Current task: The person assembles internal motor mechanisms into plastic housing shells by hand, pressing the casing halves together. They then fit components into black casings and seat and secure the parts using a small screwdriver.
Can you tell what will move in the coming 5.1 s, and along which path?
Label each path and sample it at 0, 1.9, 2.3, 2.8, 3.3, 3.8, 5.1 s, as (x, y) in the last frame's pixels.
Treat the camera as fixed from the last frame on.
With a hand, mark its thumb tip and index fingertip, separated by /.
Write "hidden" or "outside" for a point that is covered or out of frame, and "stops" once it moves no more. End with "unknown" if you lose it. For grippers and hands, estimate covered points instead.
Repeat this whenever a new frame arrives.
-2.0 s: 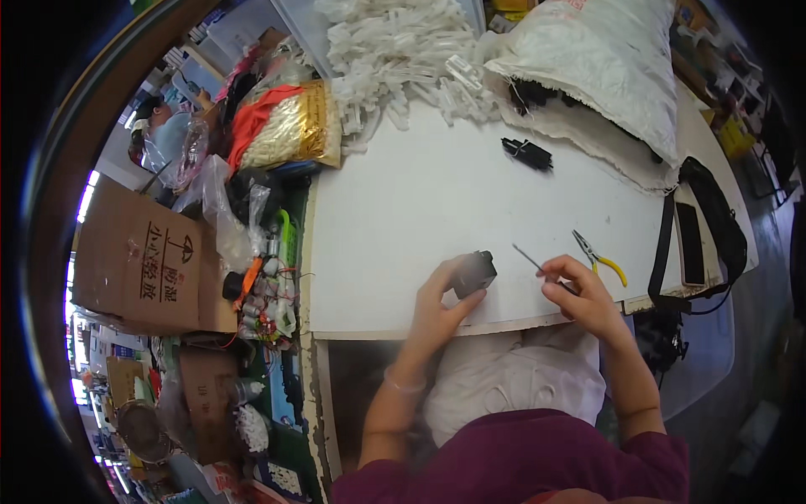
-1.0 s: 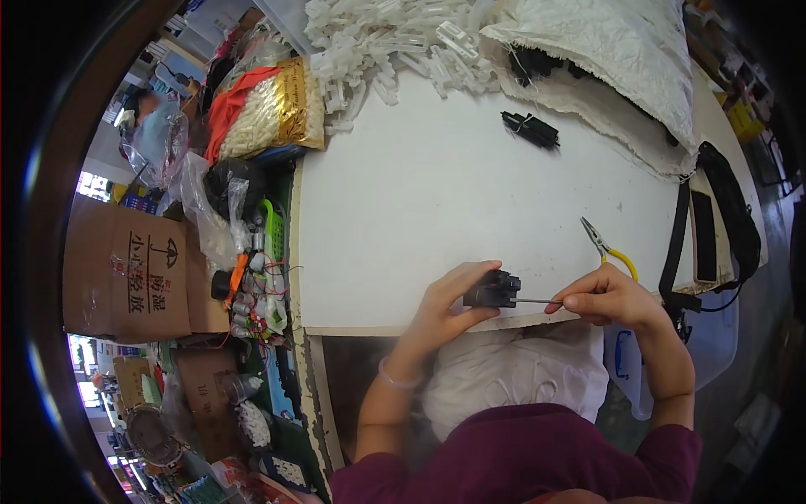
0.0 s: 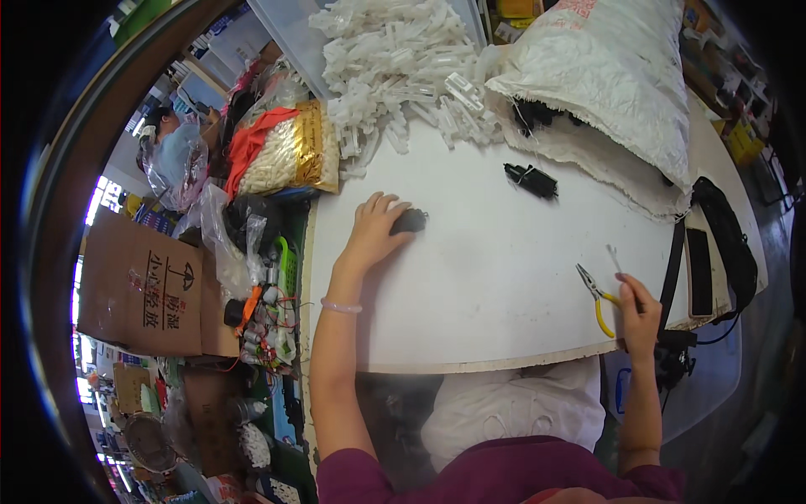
small screwdriver: (621, 275) (572, 299) (564, 296) (566, 323) (565, 322) (550, 358) (561, 271)
black plastic motor casing: (531, 181) (521, 298) (525, 321) (519, 327) (515, 328) (509, 309) (461, 289)
left hand: (411, 234)/(410, 199) (507, 306)/(496, 274) (524, 340)/(524, 305) (523, 346)/(517, 302) (522, 351)/(514, 303) (515, 322)/(502, 279) (465, 297)/(442, 263)
right hand: (623, 285)/(618, 276) (541, 326)/(557, 307) (568, 310)/(558, 297) (577, 329)/(568, 324) (572, 332)/(561, 318) (557, 365)/(548, 351) (542, 297)/(540, 281)

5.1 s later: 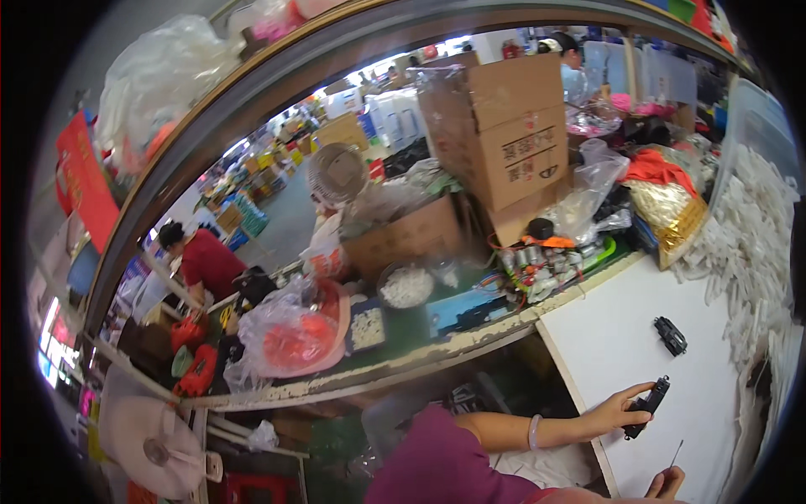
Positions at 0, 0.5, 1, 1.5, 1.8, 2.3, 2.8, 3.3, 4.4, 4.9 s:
small screwdriver: (670, 469) (654, 431) (625, 425) (592, 417) (597, 437) (634, 455) (623, 448) (629, 449) (694, 439) (678, 441)
black plastic motor casing: (646, 407) (638, 406) (608, 390) (543, 407) (556, 423) (587, 389) (592, 383) (597, 379) (686, 391) (680, 392)
left hand: (649, 413)/(655, 382) (642, 415)/(642, 370) (609, 403)/(608, 352) (548, 432)/(568, 413) (557, 431)/(577, 420) (598, 381)/(609, 365) (591, 362)/(599, 369) (595, 363)/(602, 367) (658, 411)/(686, 378) (650, 413)/(682, 385)
right hand: (647, 468)/(659, 459) (637, 440)/(666, 399) (632, 415)/(627, 394) (590, 429)/(577, 420) (604, 436)/(587, 433) (627, 454)/(631, 448) (611, 453)/(607, 452) (610, 457)/(605, 458) (687, 457)/(700, 437) (671, 461)/(684, 438)

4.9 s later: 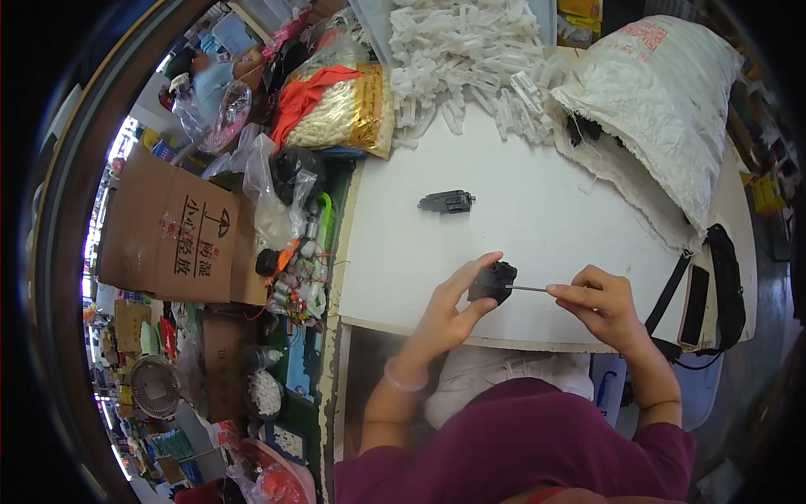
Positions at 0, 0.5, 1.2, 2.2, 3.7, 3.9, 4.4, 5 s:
small screwdriver: (549, 290) (559, 288) (592, 294) (563, 302) (587, 277) (588, 271) (593, 274) (582, 295)
black plastic motor casing: (492, 282) (490, 267) (458, 227) (445, 195) (429, 183) stops
black plastic motor casing: hidden hidden hidden hidden (553, 229) (537, 287) (533, 319) (540, 289)
left hand: (492, 302)/(497, 253) (489, 284)/(490, 241) (452, 238)/(466, 215) (436, 208)/(444, 189) (546, 223)/(558, 217) (529, 278)/(544, 272) (538, 331)/(539, 299) (550, 294)/(526, 267)
right hand: (564, 302)/(551, 288) (565, 304)/(557, 287) (591, 303)/(589, 291) (564, 308)/(563, 297) (590, 289)/(585, 281) (591, 282)/(586, 276) (590, 283)/(588, 283) (568, 303)/(576, 299)

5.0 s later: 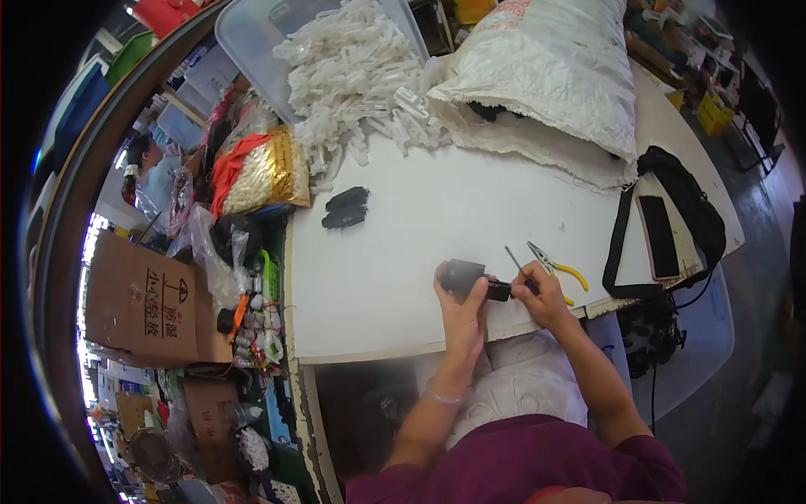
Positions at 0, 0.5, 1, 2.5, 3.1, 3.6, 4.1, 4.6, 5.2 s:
small screwdriver: (523, 272) (520, 270) (532, 282) (535, 324) (536, 334) (532, 321) (532, 302) (533, 304) (520, 302)
black plastic motor casing: (474, 281) (493, 298) (486, 303) (486, 295) (488, 301) (478, 303) (491, 320) (490, 319) (487, 303)
left hand: (483, 281)/(454, 264) (492, 309)/(480, 282) (488, 313)/(481, 289) (491, 306)/(480, 277) (496, 315)/(482, 281) (488, 318)/(473, 282) (497, 338)/(483, 293) (496, 336)/(482, 293) (490, 314)/(466, 277)
right hand: (510, 285)/(519, 279) (518, 286)/(519, 269) (532, 291)/(529, 277) (539, 327)/(532, 322) (543, 333)/(533, 329) (550, 328)/(536, 315) (545, 302)/(533, 301) (548, 312)/(535, 297) (507, 323)/(507, 301)

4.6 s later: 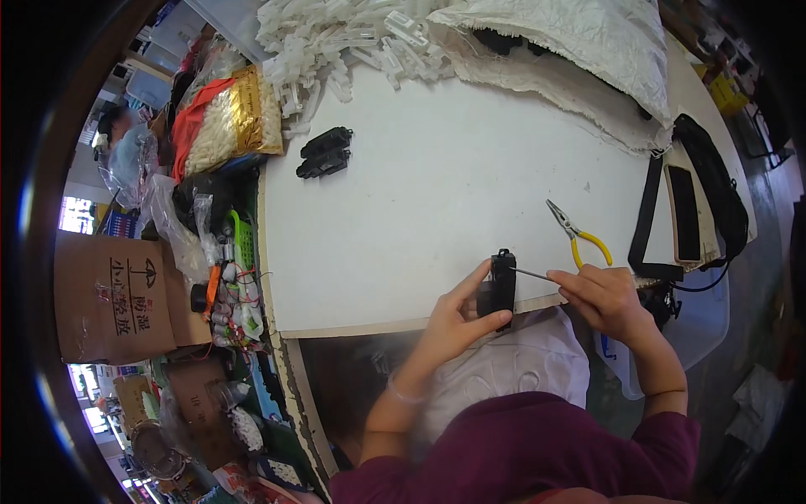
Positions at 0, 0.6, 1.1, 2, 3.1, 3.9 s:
small screwdriver: (552, 280) (535, 274) (534, 277) (558, 317) hidden hidden
black plastic motor casing: (497, 290) (495, 273) (499, 301) (494, 307) (328, 185) (342, 176)
left hand: (506, 313)/(489, 257) (502, 291)/(470, 239) (490, 313)/(493, 277) (491, 326)/(496, 284) (334, 194)/(322, 164) outside
right hand: (568, 290)/(556, 273) (519, 300)/(519, 270) (537, 290)/(526, 282) (567, 318)/(549, 327) unknown

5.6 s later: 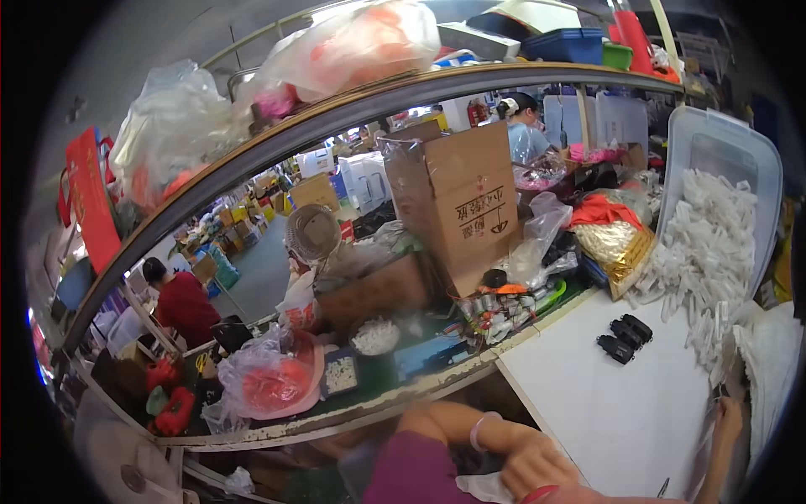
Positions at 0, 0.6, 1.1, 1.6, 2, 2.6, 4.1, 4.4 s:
black plastic motor casing: hidden outside (596, 473) (565, 441) (602, 432) (585, 432) (584, 465) (577, 433)
left hand: outside outside (573, 496)/(597, 460) (551, 448)/(565, 417) (576, 443)/(574, 400) (583, 429)/(590, 419) (577, 468)/(592, 452) (572, 440)/(583, 440)
right hand: (723, 401)/(725, 399) outside (618, 460)/(621, 454) (576, 450)/(582, 431) (611, 451)/(623, 433) (593, 461)/(610, 440) (610, 450)/(623, 429) (609, 456)/(624, 435)

